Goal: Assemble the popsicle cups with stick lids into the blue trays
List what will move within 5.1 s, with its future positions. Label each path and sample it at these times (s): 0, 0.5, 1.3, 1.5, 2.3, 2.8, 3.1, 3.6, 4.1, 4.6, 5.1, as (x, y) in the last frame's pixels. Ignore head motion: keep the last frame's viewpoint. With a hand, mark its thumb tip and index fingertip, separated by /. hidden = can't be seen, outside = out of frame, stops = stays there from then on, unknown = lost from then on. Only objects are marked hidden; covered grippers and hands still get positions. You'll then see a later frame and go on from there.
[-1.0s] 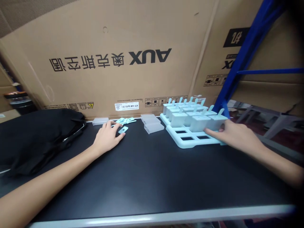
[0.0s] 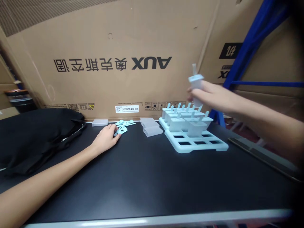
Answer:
translucent popsicle cup: (197, 92) (138, 109) (131, 112) (141, 116) (144, 118) (145, 121) (146, 120) (148, 118) stops
light blue stick lid: (195, 76) (130, 111) (124, 124) hidden hidden hidden hidden hidden hidden hidden hidden
left hand: (121, 134)/(118, 132) (120, 133)/(119, 131) (120, 133)/(118, 130) (123, 131)/(119, 127) (128, 131)/(126, 124) (131, 132)/(132, 129) (131, 131)/(131, 128) (131, 130)/(133, 124) (132, 130)/(134, 127) (132, 130)/(132, 127) (129, 128)/(129, 126)
right hand: (191, 92)/(190, 96) (135, 117)/(135, 108) (125, 121)/(129, 111) (140, 122)/(139, 113) (148, 119)/(144, 116) (144, 123)/(138, 122) (141, 123)/(142, 120) (148, 135)/(143, 127) (152, 135)/(147, 129) (162, 127)/(153, 114) (187, 132)/(202, 120)

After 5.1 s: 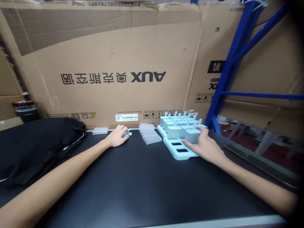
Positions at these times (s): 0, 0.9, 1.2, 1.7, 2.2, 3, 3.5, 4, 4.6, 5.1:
translucent popsicle cup: (192, 136) (194, 137) (193, 135) (137, 122) (133, 120) (130, 121) (152, 123) (145, 127) (144, 129) hidden
light blue stick lid: (193, 129) (193, 130) (192, 128) (130, 124) (128, 123) (125, 123) hidden hidden hidden hidden
left hand: (130, 137)/(129, 135) (127, 130)/(124, 130) (123, 133)/(120, 134) (119, 139)/(117, 136) (118, 139)/(118, 139) (121, 139)/(118, 136) (122, 136)/(118, 138) stops
right hand: (185, 140)/(198, 128) (187, 137)/(194, 128) (190, 133)/(197, 123) (132, 130)/(130, 120) (128, 129)/(130, 119) (127, 129)/(127, 118) (150, 132)/(146, 124) (151, 135)/(148, 128) (142, 134)/(142, 126) (136, 134)/(134, 130)

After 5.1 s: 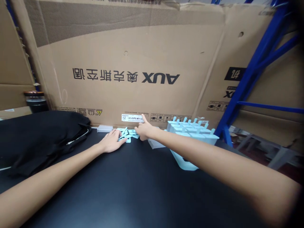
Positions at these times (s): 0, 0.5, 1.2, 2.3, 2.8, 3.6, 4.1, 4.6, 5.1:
translucent popsicle cup: (208, 142) (208, 142) hidden (211, 139) (220, 130) (157, 160) (156, 162) (153, 164) (153, 165)
light blue stick lid: (209, 135) (209, 135) hidden (213, 131) (231, 119) (151, 148) (148, 155) (145, 155) (133, 142)
left hand: (127, 138)/(121, 138) (126, 139)/(123, 138) (124, 135)/(126, 135) (124, 139)/(126, 140) (132, 134)/(132, 134) (127, 133)/(126, 134) (151, 163)/(150, 154) (144, 161)/(144, 158) (133, 140)/(134, 139)
right hand: (141, 136)/(139, 132) (138, 134)/(137, 134) (175, 132)/(170, 123) (203, 141)/(213, 142) (214, 130)/(213, 132) (151, 167)/(151, 156) (150, 173)/(149, 165) (149, 172)/(148, 165) (151, 168)/(153, 168)

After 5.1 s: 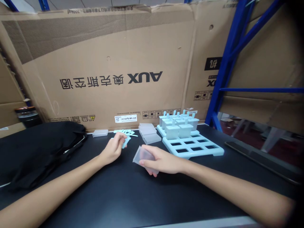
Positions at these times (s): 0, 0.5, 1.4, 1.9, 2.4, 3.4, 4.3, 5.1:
translucent popsicle cup: (145, 160) (146, 159) (150, 135) (149, 134) (148, 133) (151, 134) stops
light blue stick lid: (125, 141) (128, 147) hidden hidden hidden hidden hidden hidden
left hand: (124, 139)/(126, 139) (128, 144)/(131, 146) (133, 141)/(134, 138) (137, 143)/(138, 142) (141, 141)/(143, 137) (142, 142)/(145, 138) (138, 142)/(138, 143) (121, 141)/(123, 139)
right hand: (140, 162)/(144, 162) (140, 163)/(143, 162) (156, 140)/(150, 129) (153, 143)/(148, 135) (154, 137)/(151, 134) (183, 135)/(187, 132) (179, 133)/(185, 126) (182, 129)/(191, 119)

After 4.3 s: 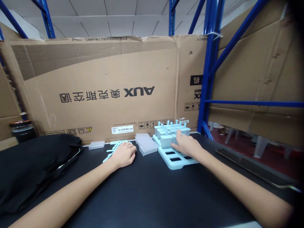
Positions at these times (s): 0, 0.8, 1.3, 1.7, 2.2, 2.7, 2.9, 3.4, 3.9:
translucent popsicle cup: (177, 139) (179, 139) (154, 136) (130, 135) (127, 134) (130, 147) (133, 170) (131, 166) (88, 137)
light blue stick lid: (177, 134) (178, 132) (147, 133) (125, 137) (120, 157) hidden hidden hidden hidden
left hand: (134, 153)/(135, 154) (118, 153)/(120, 150) (112, 150)/(113, 151) (114, 153)/(114, 155) (114, 152)/(115, 154) (120, 166)/(120, 164) (121, 165)/(122, 161) (130, 175)/(131, 160) (79, 139)/(79, 137)
right hand: (173, 142)/(178, 136) (175, 139)/(183, 129) (153, 139)/(148, 125) (132, 139)/(127, 134) (128, 140)/(127, 134) (132, 151)/(131, 146) (131, 173)/(131, 164) (131, 177)/(125, 148) (130, 177)/(121, 157)

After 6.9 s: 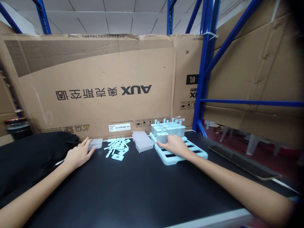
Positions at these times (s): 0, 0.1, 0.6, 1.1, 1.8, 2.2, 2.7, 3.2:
translucent popsicle cup: (162, 139) (162, 138) (167, 133) (137, 123) (124, 129) (125, 132) (116, 143) (92, 159)
light blue stick lid: (162, 133) (162, 132) (167, 126) (131, 121) (120, 133) (121, 136) hidden hidden
left hand: (95, 148)/(92, 141) (96, 147)/(93, 143) (104, 147)/(101, 140) (116, 161)/(117, 160) (109, 151)/(111, 150) (94, 145)/(94, 145) (91, 146)/(92, 145) (91, 142)/(93, 144)
right hand: (157, 141)/(168, 144) (157, 141)/(167, 142) (162, 133)/(168, 134) (138, 128)/(139, 126) (119, 139)/(122, 128) (119, 140)/(123, 130) (121, 152)/(120, 143) (96, 162)/(93, 150)

